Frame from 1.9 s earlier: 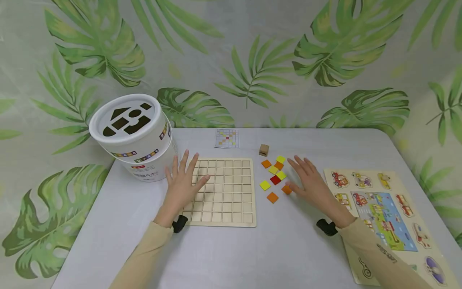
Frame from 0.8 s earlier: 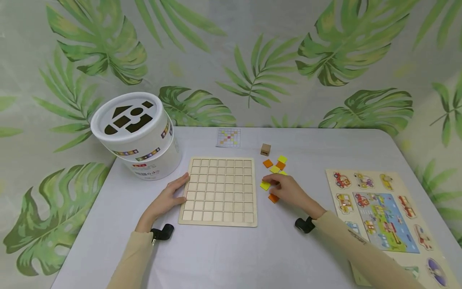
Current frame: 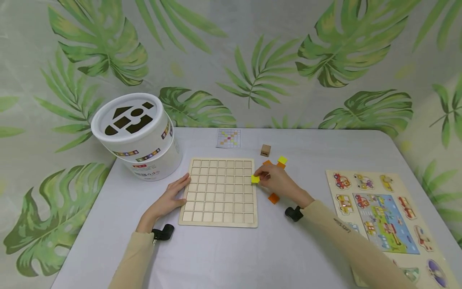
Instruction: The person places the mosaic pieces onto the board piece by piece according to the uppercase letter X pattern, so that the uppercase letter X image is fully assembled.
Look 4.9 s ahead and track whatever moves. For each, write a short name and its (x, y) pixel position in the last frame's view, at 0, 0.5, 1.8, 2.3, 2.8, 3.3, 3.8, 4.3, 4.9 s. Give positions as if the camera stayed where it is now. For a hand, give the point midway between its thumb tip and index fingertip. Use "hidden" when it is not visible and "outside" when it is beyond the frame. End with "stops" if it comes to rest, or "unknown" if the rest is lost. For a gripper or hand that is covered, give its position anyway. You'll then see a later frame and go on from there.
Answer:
yellow square mosaic tile: (256, 179) (214, 170) (204, 171) stops
orange square mosaic tile: (267, 162) (267, 162) (267, 162) (267, 164) (266, 164) (246, 168) (239, 171) stops
right hand: (259, 180) (220, 170) (229, 164) (271, 163) (267, 165) (248, 168) (242, 171) (281, 158) (287, 163)

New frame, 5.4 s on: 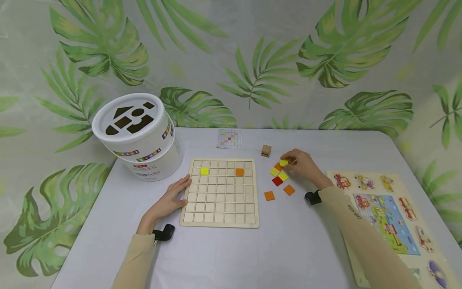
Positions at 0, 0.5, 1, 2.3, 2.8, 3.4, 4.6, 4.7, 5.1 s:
yellow square mosaic tile: (284, 162) (228, 174) (212, 179) stops
orange square mosaic tile: (279, 167) (279, 167) (279, 167) (282, 167) (260, 169) (230, 180) stops
right hand: (284, 163) (230, 175) (214, 179) (284, 165) (263, 169) (233, 179) (280, 182) stops

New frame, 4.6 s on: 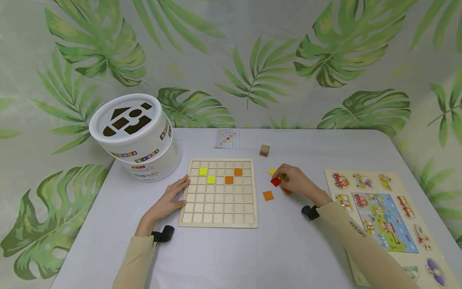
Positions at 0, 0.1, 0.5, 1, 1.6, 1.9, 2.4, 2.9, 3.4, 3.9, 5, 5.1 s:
red square mosaic tile: (276, 182) (275, 182) (273, 181) (249, 182) (221, 189) stops
orange square mosaic tile: (268, 195) (268, 195) (268, 195) (268, 195) (268, 195) (268, 195) (268, 195) (268, 195) (256, 193) (219, 196) (210, 197) (210, 197)
right hand: (279, 182) (278, 183) (277, 182) (252, 184) (224, 189) (222, 189) (253, 184) (272, 196) (259, 194) (223, 196) (255, 180) (268, 177)

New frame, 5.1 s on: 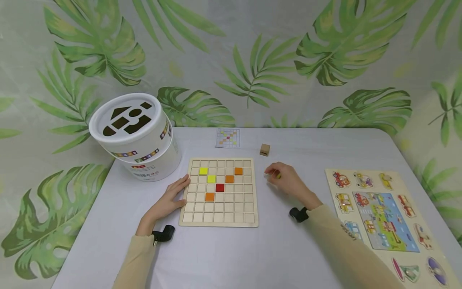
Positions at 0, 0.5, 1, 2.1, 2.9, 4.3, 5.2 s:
yellow square mosaic tile: (283, 177) (281, 177) (270, 176) (229, 197) stops
orange square mosaic tile: (288, 189) (288, 189) (288, 189) (288, 189) (287, 188) (199, 206) (199, 206)
right hand: (269, 176) (282, 178) (270, 178) (234, 196) (288, 189) (202, 206) (275, 173)

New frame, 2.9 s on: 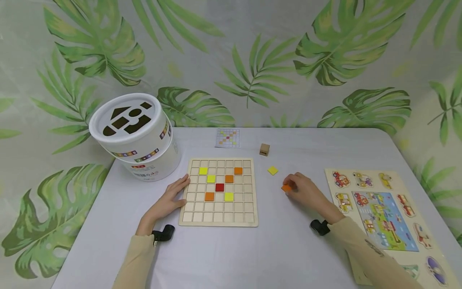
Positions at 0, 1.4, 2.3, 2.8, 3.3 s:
orange square mosaic tile: (287, 188) (199, 206) stops
right hand: (288, 188) (202, 206) (275, 173) (275, 172) unknown

